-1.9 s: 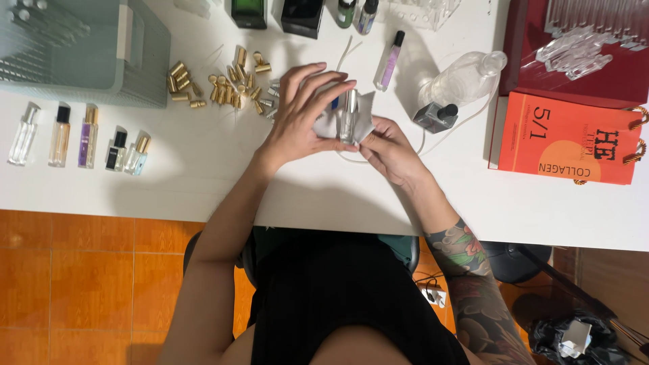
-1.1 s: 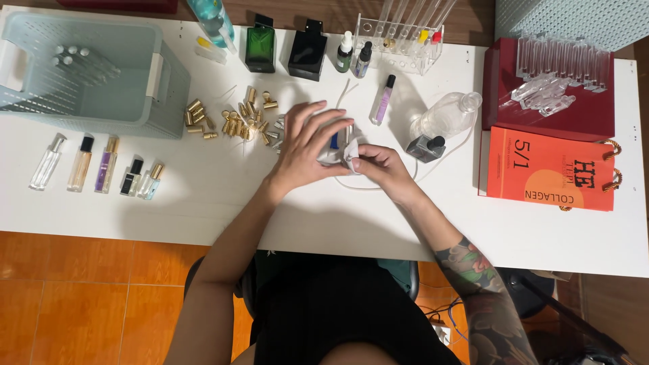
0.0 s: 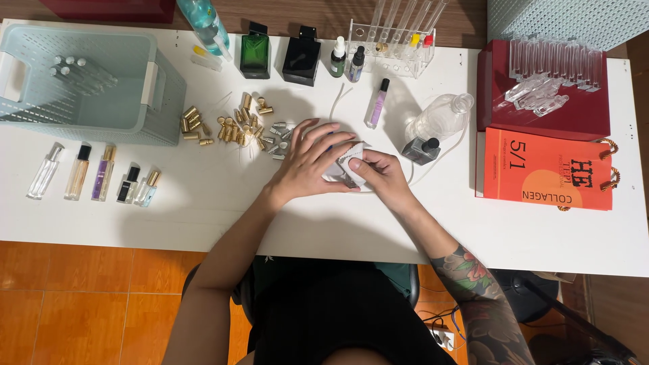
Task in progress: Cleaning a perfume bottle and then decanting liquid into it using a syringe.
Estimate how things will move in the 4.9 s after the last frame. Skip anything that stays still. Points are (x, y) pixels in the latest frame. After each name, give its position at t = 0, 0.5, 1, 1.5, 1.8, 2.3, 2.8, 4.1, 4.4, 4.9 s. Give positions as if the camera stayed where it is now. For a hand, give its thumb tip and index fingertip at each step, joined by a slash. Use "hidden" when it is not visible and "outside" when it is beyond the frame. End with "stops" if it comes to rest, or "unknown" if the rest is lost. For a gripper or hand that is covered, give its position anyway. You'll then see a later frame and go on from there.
left hand: (358, 188)/(353, 142) (354, 188)/(352, 143) (348, 178)/(348, 139) (350, 180)/(347, 137) (356, 183)/(343, 131) (352, 186)/(347, 141) (344, 176)/(342, 136) (346, 182)/(345, 142) (345, 177)/(343, 140) (345, 180)/(339, 137)
right hand: (354, 164)/(346, 164) (354, 164)/(345, 165) (344, 173)/(338, 166) (357, 163)/(346, 172) (358, 166)/(349, 170) (348, 171)/(344, 176) (348, 176)/(339, 169) (352, 167)/(342, 168) (345, 172)/(336, 169) (351, 168)/(339, 172)

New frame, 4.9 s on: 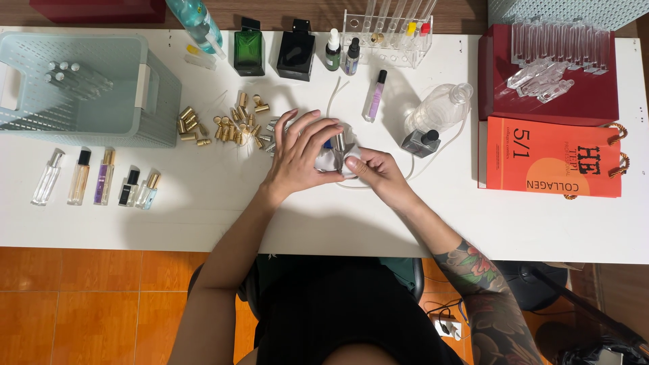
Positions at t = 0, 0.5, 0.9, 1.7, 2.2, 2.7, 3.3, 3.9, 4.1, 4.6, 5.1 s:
left hand: (345, 173)/(337, 129) (346, 166)/(338, 127) (352, 172)/(338, 128) (353, 176)/(348, 135) (350, 176)/(343, 131) (346, 178)/(344, 133) (352, 178)/(347, 137) (353, 178)/(348, 138) (348, 169)/(340, 129) (355, 183)/(348, 136) (351, 179)/(344, 133)
right hand: (351, 160)/(339, 165) (343, 169)/(336, 167) (353, 160)/(346, 175) (348, 163)/(345, 172) (352, 165)/(345, 172) (348, 170)/(340, 168) (349, 168)/(344, 170) (351, 163)/(347, 173) (344, 172)/(338, 171) (357, 164)/(346, 165) (349, 148)/(342, 154)

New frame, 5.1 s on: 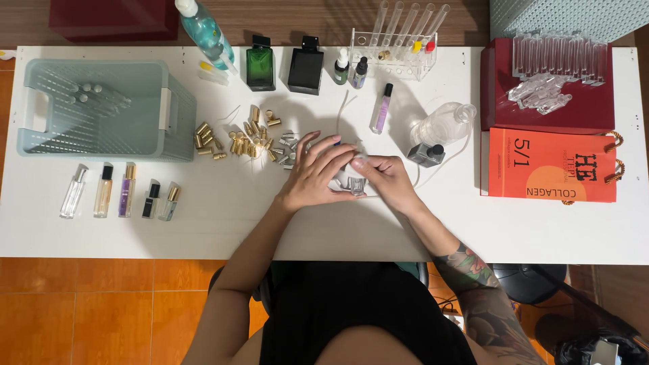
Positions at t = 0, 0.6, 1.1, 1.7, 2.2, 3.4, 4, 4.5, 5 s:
right hand: (358, 163)/(350, 168) (357, 172)/(349, 176) (356, 181)/(349, 175) (364, 170)/(356, 176) (362, 171)/(354, 176) (368, 168)/(358, 169) (366, 170)/(356, 169) (361, 173)/(356, 179) (359, 173)/(360, 178)

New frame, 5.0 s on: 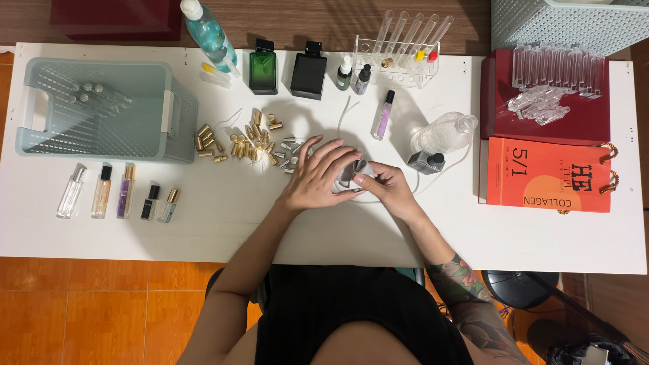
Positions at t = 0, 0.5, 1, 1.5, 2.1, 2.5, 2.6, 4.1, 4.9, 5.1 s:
clear glass perfume bottle with silver cap: (351, 174) (361, 185) (362, 181) (361, 184) (362, 184) (353, 168) (354, 169) (361, 186) (357, 181) (353, 173)
left hand: (359, 190)/(358, 154) (361, 203)/(364, 164) (363, 203)/(362, 155) (361, 200)/(359, 161) (363, 203)/(361, 161) (357, 190)/(349, 142) (357, 190)/(351, 143) (364, 208)/(358, 160) (360, 202)/(362, 158) (359, 194)/(356, 150)
right hand: (359, 179)/(359, 184) (358, 178)/(352, 177) (365, 176)/(355, 172) (366, 173)/(356, 177) (364, 175)/(356, 178) (361, 182)/(354, 186) (361, 182)/(356, 186) (362, 176)/(354, 178) (363, 171)/(356, 168) (359, 176)/(353, 176)

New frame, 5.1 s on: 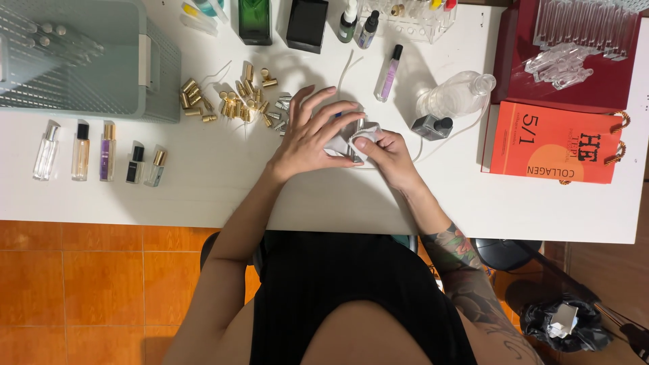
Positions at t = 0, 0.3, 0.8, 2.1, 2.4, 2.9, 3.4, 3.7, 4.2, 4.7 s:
clear glass perfume bottle with silver cap: (355, 140) (363, 149) (357, 136) (355, 132) (349, 132) (353, 135) (358, 140) (363, 152) stops
left hand: (360, 163)/(360, 114) (363, 170)/(366, 126) (355, 159)/(359, 114) (353, 156)/(355, 109) (351, 152)/(350, 108) (356, 155)/(353, 109) (357, 157)/(352, 106) (360, 169)/(364, 125) (361, 173)/(368, 127) (357, 173)/(365, 128)

